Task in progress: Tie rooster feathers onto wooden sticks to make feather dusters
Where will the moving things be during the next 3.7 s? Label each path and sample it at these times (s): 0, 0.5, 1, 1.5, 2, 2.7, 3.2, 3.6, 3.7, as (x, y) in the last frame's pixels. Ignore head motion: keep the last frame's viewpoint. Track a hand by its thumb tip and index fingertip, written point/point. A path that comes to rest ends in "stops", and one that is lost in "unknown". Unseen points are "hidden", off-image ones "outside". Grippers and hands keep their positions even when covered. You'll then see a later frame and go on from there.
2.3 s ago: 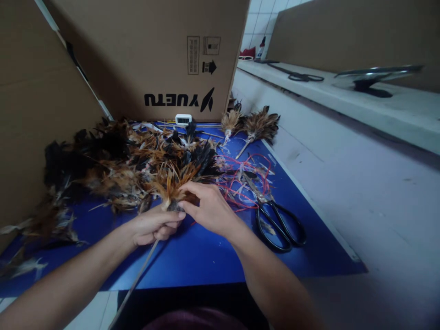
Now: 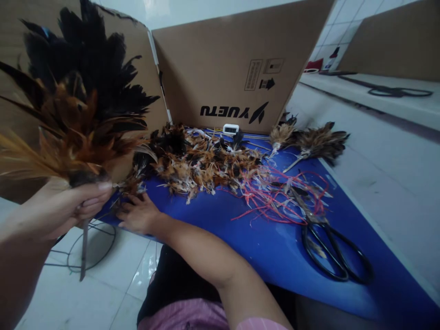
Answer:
brown and black feather duster on a stick: (77, 138) (87, 143) (76, 147) (152, 153) (190, 165) (206, 174) (211, 173) (216, 172) (216, 172)
left hand: (114, 185)/(85, 200) (119, 185)/(93, 198) (111, 189)/(82, 201) (165, 184)/(145, 192) (198, 189)/(182, 193) (211, 204)/(197, 203) (216, 208)/(203, 206) (221, 216)/(210, 208) (222, 216)/(210, 208)
right hand: (118, 224)/(118, 216) (145, 197)/(148, 195) (145, 180)/(145, 183) (214, 182)/(208, 186) (215, 203)/(213, 205) (218, 194)/(211, 199) (219, 193)/(215, 198) (220, 200)/(216, 202) (220, 201)/(216, 203)

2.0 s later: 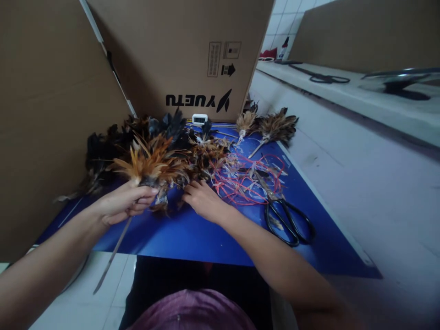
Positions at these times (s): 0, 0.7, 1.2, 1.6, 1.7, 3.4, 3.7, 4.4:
brown and black feather duster on a stick: (149, 163) (169, 171) (175, 169) (180, 168) (180, 168) (180, 166) (175, 163) (195, 158)
left hand: (161, 189)/(144, 196) (177, 202)/(163, 204) (183, 206)/(170, 206) (189, 213)/(179, 206) (189, 213)/(179, 206) (185, 210)/(181, 204) (185, 195)/(170, 198) (210, 186)/(199, 193)
right hand: (186, 199)/(185, 201) (181, 191)/(175, 197) (184, 190)/(181, 196) (186, 197)/(182, 200) (186, 197)/(182, 200) (183, 189)/(177, 184) (236, 185)/(228, 183) (193, 199)/(192, 201)

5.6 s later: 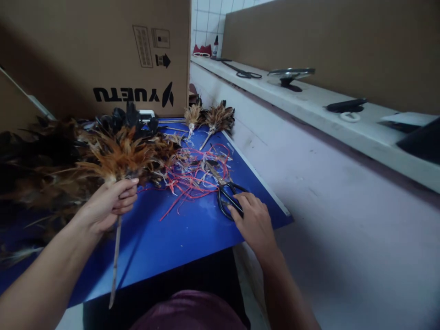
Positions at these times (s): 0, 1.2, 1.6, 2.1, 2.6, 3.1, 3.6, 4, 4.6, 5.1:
brown and black feather duster on a stick: (120, 158) (122, 159) (119, 158) (117, 158) (115, 160) (108, 162) (106, 163) (90, 156) (83, 153) (93, 153)
large black-handled scissors: (228, 192) (260, 198) (256, 197) (247, 194) (249, 198) stops
left hand: (140, 180)/(124, 196) (136, 184)/(118, 195) (135, 183)/(118, 194) (132, 181)/(117, 194) (131, 179)/(115, 195) (125, 179)/(111, 196) (122, 178)/(107, 199) (111, 173)/(98, 190) (110, 170)/(97, 182) (119, 174)/(105, 186)
right hand: (231, 204)/(232, 198) (269, 214)/(275, 202) (263, 212)/(272, 201) (250, 202)/(251, 197) (192, 188)/(191, 186) (193, 173)/(188, 172) (183, 183)/(178, 184) (171, 187)/(167, 183) (137, 194)/(138, 189) (170, 170)/(171, 168)

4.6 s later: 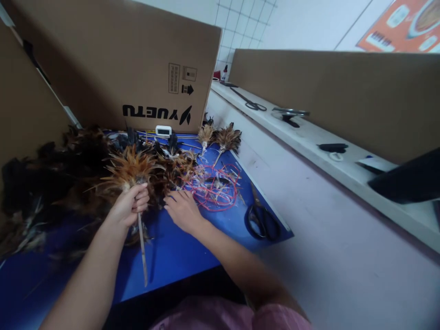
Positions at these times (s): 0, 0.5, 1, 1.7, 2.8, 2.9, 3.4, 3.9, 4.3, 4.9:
brown and black feather duster on a stick: (131, 169) (138, 169) (140, 172) (144, 173) (142, 171) (142, 172) (144, 172) (148, 174) (149, 173) (141, 170)
small brown feather tuft: hidden hidden hidden hidden (181, 169) (179, 171) (186, 177) (172, 207) stops
left hand: (149, 184)/(139, 194) (156, 187)/(144, 197) (157, 188)/(145, 200) (159, 190)/(148, 200) (157, 189)/(146, 200) (157, 189)/(145, 199) (159, 190)/(146, 202) (162, 192)/(149, 203) (163, 193)/(149, 204) (157, 189)/(144, 199)
right hand: (166, 205)/(165, 201) (192, 185)/(191, 182) (193, 187)/(192, 184) (204, 207)/(204, 208) (177, 187)/(175, 185) (177, 185)/(176, 185) (183, 190)/(186, 189) (204, 202)/(200, 200) (228, 185)/(224, 184) (218, 179)/(212, 180)

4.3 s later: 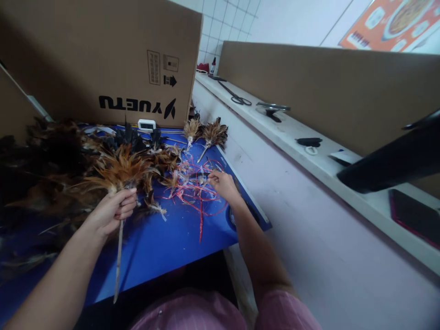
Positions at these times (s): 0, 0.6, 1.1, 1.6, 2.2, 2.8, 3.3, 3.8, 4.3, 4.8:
brown and black feather duster on a stick: (122, 170) (113, 167) (119, 166) (118, 167) (120, 169) (135, 166) (162, 173) (156, 175) stops
red plastic string: (194, 190) (194, 190) (190, 192) (201, 142) (217, 150) (197, 191) (188, 202) (177, 201) (176, 200) (179, 199)
left hand: (139, 190)/(124, 202) (133, 186)/(118, 197) (136, 187)/(121, 197) (136, 188)/(121, 198) (137, 189)/(122, 198) (152, 188)/(145, 198) (180, 195)/(172, 197) (174, 193)/(166, 199) stops
right hand: (210, 180)/(206, 179) (200, 174)/(195, 175) (172, 187)/(169, 187) (206, 116)/(208, 117) (225, 113)/(229, 115) (190, 164)/(196, 165) (181, 170)/(185, 172) (185, 188)/(185, 184) (181, 196)/(179, 199) (187, 196)/(186, 195)

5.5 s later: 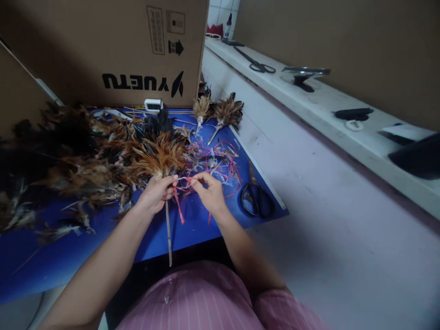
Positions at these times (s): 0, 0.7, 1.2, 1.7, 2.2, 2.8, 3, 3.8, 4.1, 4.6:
red plastic string: (181, 187) (203, 178) (204, 182) (183, 182) (183, 181) (182, 182) (184, 183) (180, 186) (179, 187) (183, 182)
right hand: (193, 180)/(192, 184) (235, 167)/(237, 169) (217, 169)/(222, 170) (183, 180)/(185, 179) (190, 177)/(187, 176) (189, 181)/(187, 186) (193, 181)/(192, 185) (184, 182)/(182, 185) (185, 182)/(183, 187) (191, 180)/(189, 183)

